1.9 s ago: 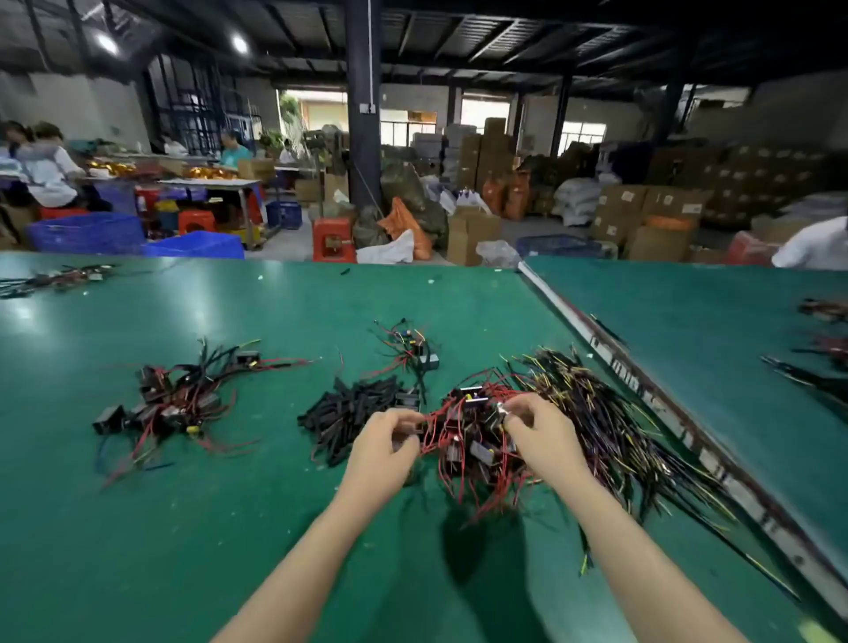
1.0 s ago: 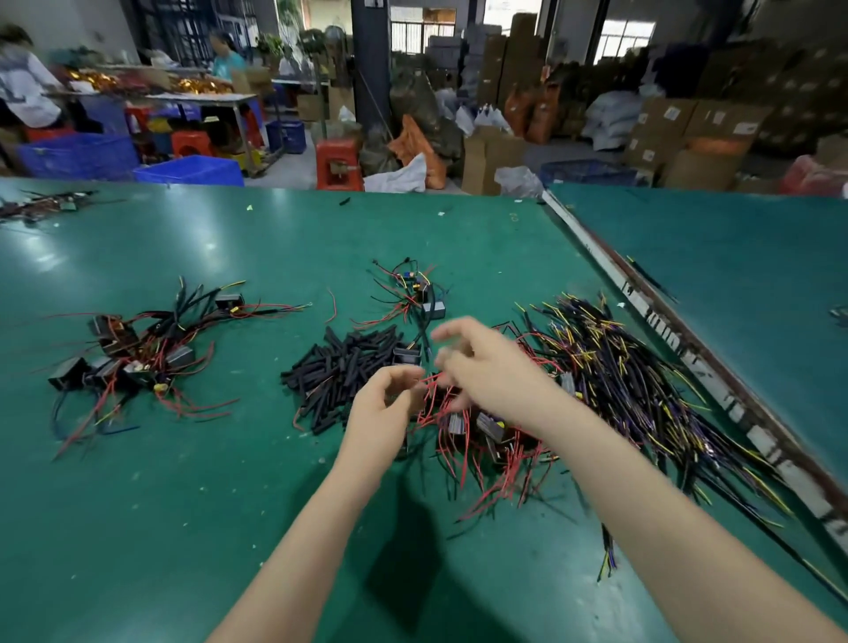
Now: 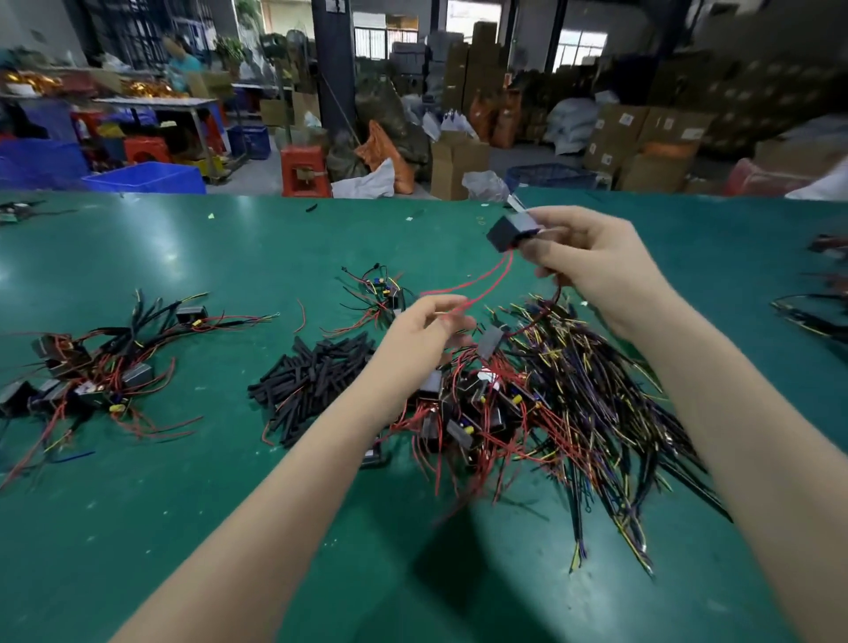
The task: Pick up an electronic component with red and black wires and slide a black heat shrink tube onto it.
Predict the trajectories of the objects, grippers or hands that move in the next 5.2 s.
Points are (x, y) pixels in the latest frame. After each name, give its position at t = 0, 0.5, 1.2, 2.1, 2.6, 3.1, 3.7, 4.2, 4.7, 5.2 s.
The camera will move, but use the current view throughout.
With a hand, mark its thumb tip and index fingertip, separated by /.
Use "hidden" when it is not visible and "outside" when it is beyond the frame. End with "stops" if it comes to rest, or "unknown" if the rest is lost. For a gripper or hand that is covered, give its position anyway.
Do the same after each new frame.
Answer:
black electronic component pair with red and black wires: (511, 236) (427, 259) (323, 442) (351, 454) (348, 467) (374, 498) (284, 423) (328, 456) (317, 476) (326, 536)
left hand: (459, 312)/(474, 302) (413, 300)/(441, 297) (249, 402)/(303, 400) (314, 416)/(331, 407) (312, 400)/(319, 435) (321, 438)/(321, 448) (245, 395)/(270, 393) (276, 425)/(308, 426) (267, 426)/(291, 440) (317, 463)/(327, 458)
right hand: (520, 246)/(520, 216) (447, 285)/(451, 246) (357, 452)/(349, 438) (318, 409)/(314, 400) (358, 403)/(340, 420) (334, 447)/(327, 464) (353, 396)/(341, 388) (375, 405)/(363, 415) (346, 425)/(341, 415) (344, 453)/(346, 451)

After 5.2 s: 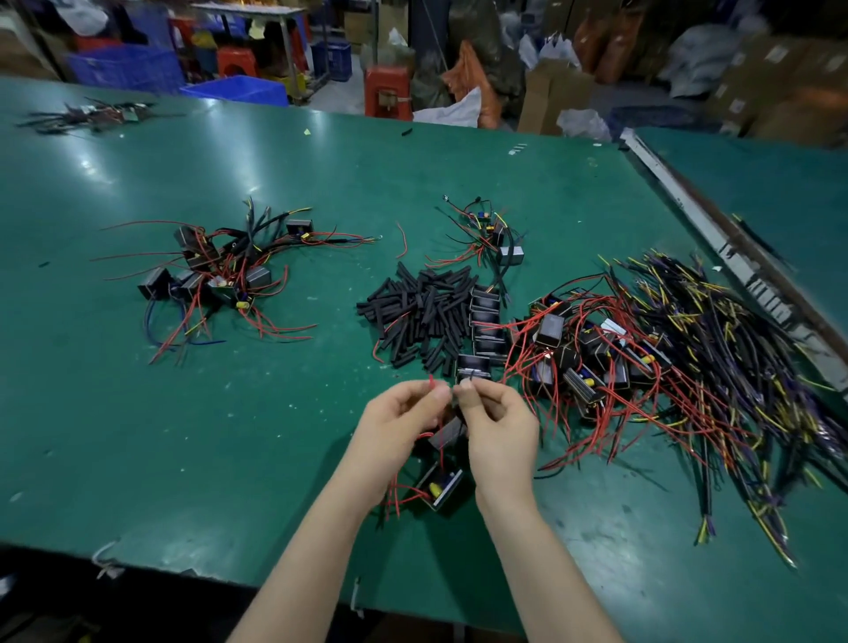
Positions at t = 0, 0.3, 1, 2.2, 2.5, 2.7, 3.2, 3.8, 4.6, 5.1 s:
black heat shrink tube: hidden hidden hidden (423, 363) (408, 364) (408, 364) (407, 363) (406, 362) (459, 325) (464, 324)
left hand: (442, 388)/(448, 386) (432, 379)/(443, 390) (433, 374)/(435, 384) (419, 372)/(431, 371) (430, 380)/(434, 395) (429, 376)/(434, 389) (430, 377)/(435, 387) (429, 376)/(435, 387) (428, 375)/(433, 367) (428, 377)/(431, 367)
right hand: (461, 383)/(466, 382) (449, 377)/(455, 373) (404, 330)/(419, 307) (410, 356)/(423, 362) (422, 366)/(437, 363) (413, 344)/(434, 349) (422, 361)/(425, 355) (405, 347)/(414, 340) (457, 320)/(467, 289) (461, 326)/(478, 301)

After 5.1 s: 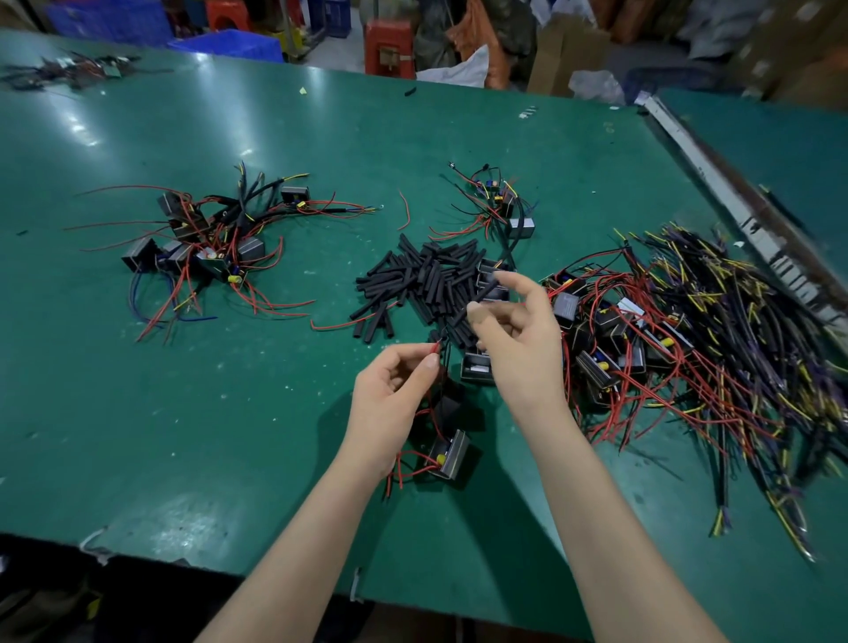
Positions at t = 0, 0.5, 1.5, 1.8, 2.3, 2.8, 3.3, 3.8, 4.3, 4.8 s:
black heat shrink tube: (474, 304) (469, 308) (447, 312) (453, 310) (462, 329) (463, 335) (457, 341) (461, 344) (456, 336) hidden
left hand: (434, 359)/(438, 350) (435, 359)/(441, 349) (435, 356)/(442, 355) (434, 355)/(439, 356) (441, 360)/(437, 350) (448, 374)/(432, 342) (441, 399)/(434, 411) (450, 354)/(433, 352) (454, 388)/(457, 397) (423, 384)/(424, 376)
right hand: (471, 305)/(490, 278) (464, 311)/(486, 284) (449, 320)/(445, 279) (451, 321)/(457, 281) (462, 333)/(483, 303) (460, 338)/(474, 307) (454, 344)/(465, 313) (460, 344)/(456, 321) (458, 322)/(474, 301) (458, 324)/(443, 317)

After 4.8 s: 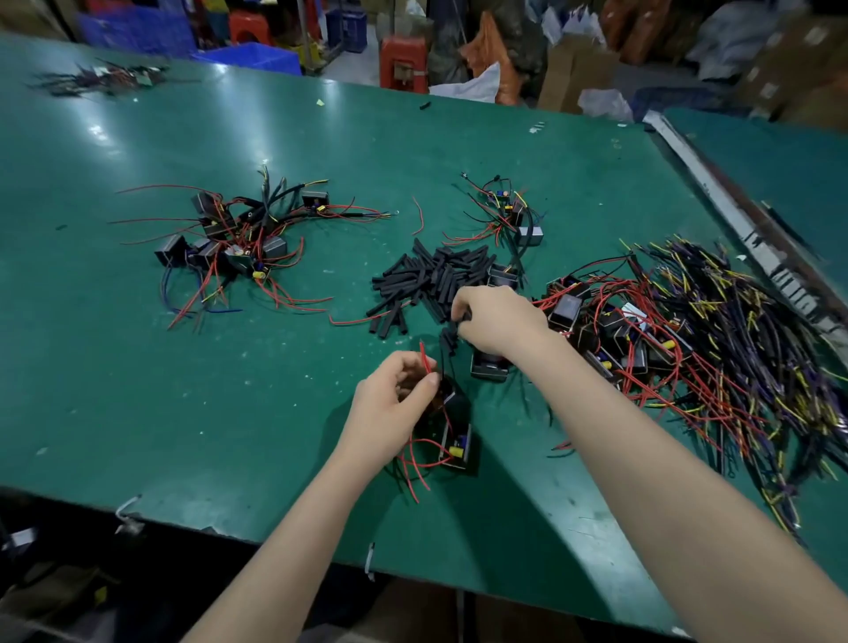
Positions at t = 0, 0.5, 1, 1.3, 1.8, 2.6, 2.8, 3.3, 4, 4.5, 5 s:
black electronic component pair with red and black wires: (450, 424) (445, 423) (446, 425) (467, 436) (495, 436) (493, 443) (495, 447) (491, 448) (472, 435) (488, 434) (488, 440)
black heat shrink tube: (460, 320) (434, 342) (466, 364) (481, 361) (503, 357) (538, 349) (485, 373) (493, 359) (544, 335) (539, 343) (534, 350)
left hand: (434, 377)/(436, 369) (428, 373)/(439, 349) (427, 366)/(419, 343) (457, 371)/(466, 354) (486, 372)/(508, 342) (472, 388)/(477, 367) (474, 389)/(493, 355) (476, 387)/(488, 355) (484, 371)/(502, 356) (499, 377)/(521, 358) (502, 384)/(521, 365)
right hand: (468, 323)/(454, 317) (450, 337)/(449, 339) (470, 357)/(469, 346) (489, 364)/(481, 357) (504, 362)/(502, 360) (541, 356)/(539, 347) (485, 382)/(475, 372) (491, 366)/(491, 376) (552, 334)/(551, 322) (563, 333)/(551, 329) (557, 341)/(543, 339)

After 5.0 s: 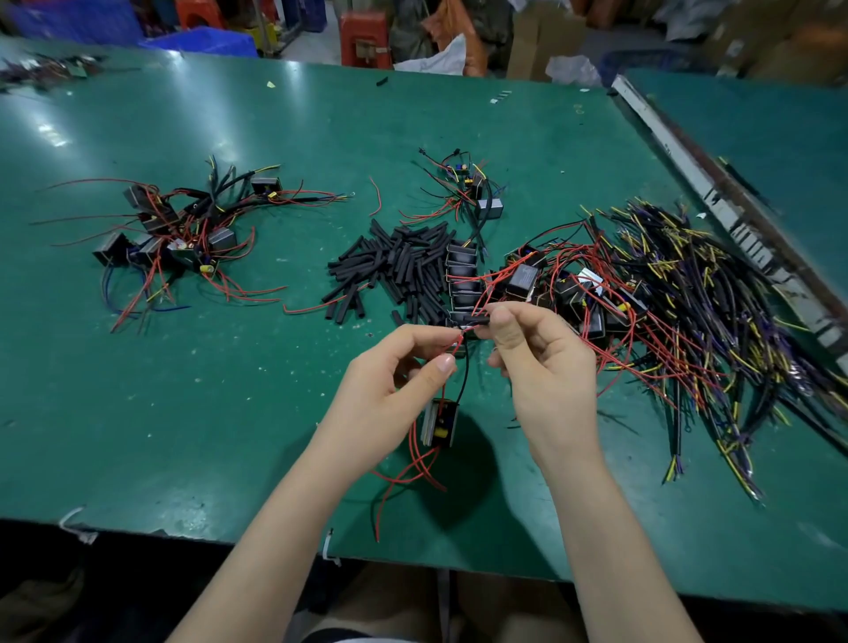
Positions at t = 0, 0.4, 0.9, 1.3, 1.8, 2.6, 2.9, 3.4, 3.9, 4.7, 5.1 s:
black electronic component pair with red and black wires: (437, 415) (435, 414) (432, 411) (435, 413) (442, 422) (439, 443) (439, 439) (442, 435) (431, 455) (432, 459) (431, 450)
black heat shrink tube: (478, 320) (490, 318) (489, 318) (480, 324) (472, 320) (481, 346) (485, 343) (477, 337) (470, 353) (454, 375) (450, 377)
left hand: (450, 357)/(465, 337) (447, 356)/(459, 337) (446, 355)/(458, 335) (453, 361)/(466, 339) (452, 357)/(472, 343) (463, 361)/(468, 352) (468, 360)/(475, 355) (462, 354)/(468, 345) (460, 380)/(469, 355) (442, 394)/(444, 398) (441, 390)/(442, 394)
right hand: (501, 309)/(488, 308) (515, 309)/(501, 311) (513, 310)/(501, 310) (505, 311)/(493, 311) (479, 310)/(469, 295) (496, 333)/(489, 319) (497, 338)/(482, 324) (486, 338)/(480, 326) (467, 360)/(466, 330) (455, 374)/(465, 347) (452, 365)/(457, 350)

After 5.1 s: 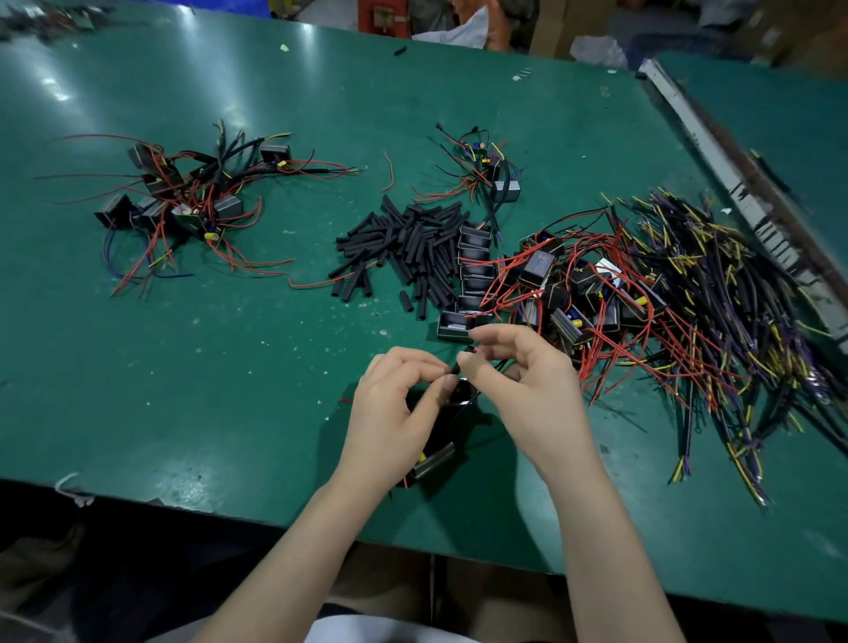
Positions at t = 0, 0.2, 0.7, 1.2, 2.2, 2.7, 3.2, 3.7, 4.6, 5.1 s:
black electronic component pair with red and black wires: (435, 437) (437, 432) (447, 405) (425, 402) (406, 410) (384, 400) stops
black heat shrink tube: (458, 365) (456, 363) (465, 348) (445, 342) (427, 357) (385, 344) (391, 345) (376, 324) (380, 324) (391, 329)
short black heat shrink tube: (405, 301) (405, 301) (405, 301) (405, 301) (405, 301) (405, 301) (405, 301) (405, 301) (431, 282) (425, 292)
left hand: (448, 377)/(449, 381) (449, 374)/(448, 379) (460, 360)/(457, 365) (440, 351)/(443, 345) (395, 364)/(416, 356) (372, 347)/(384, 335) (399, 354)/(407, 356) (381, 345)/(388, 356) (386, 344)/(394, 343) (395, 352)/(399, 348)
right hand: (461, 353)/(468, 338) (465, 343)/(461, 351) (478, 311)/(475, 324) (442, 312)/(444, 317) (425, 346)/(426, 328) (389, 327)/(386, 325) (385, 322)/(382, 313) (404, 263)/(410, 256) (431, 285)/(426, 274) (426, 295)/(424, 279)

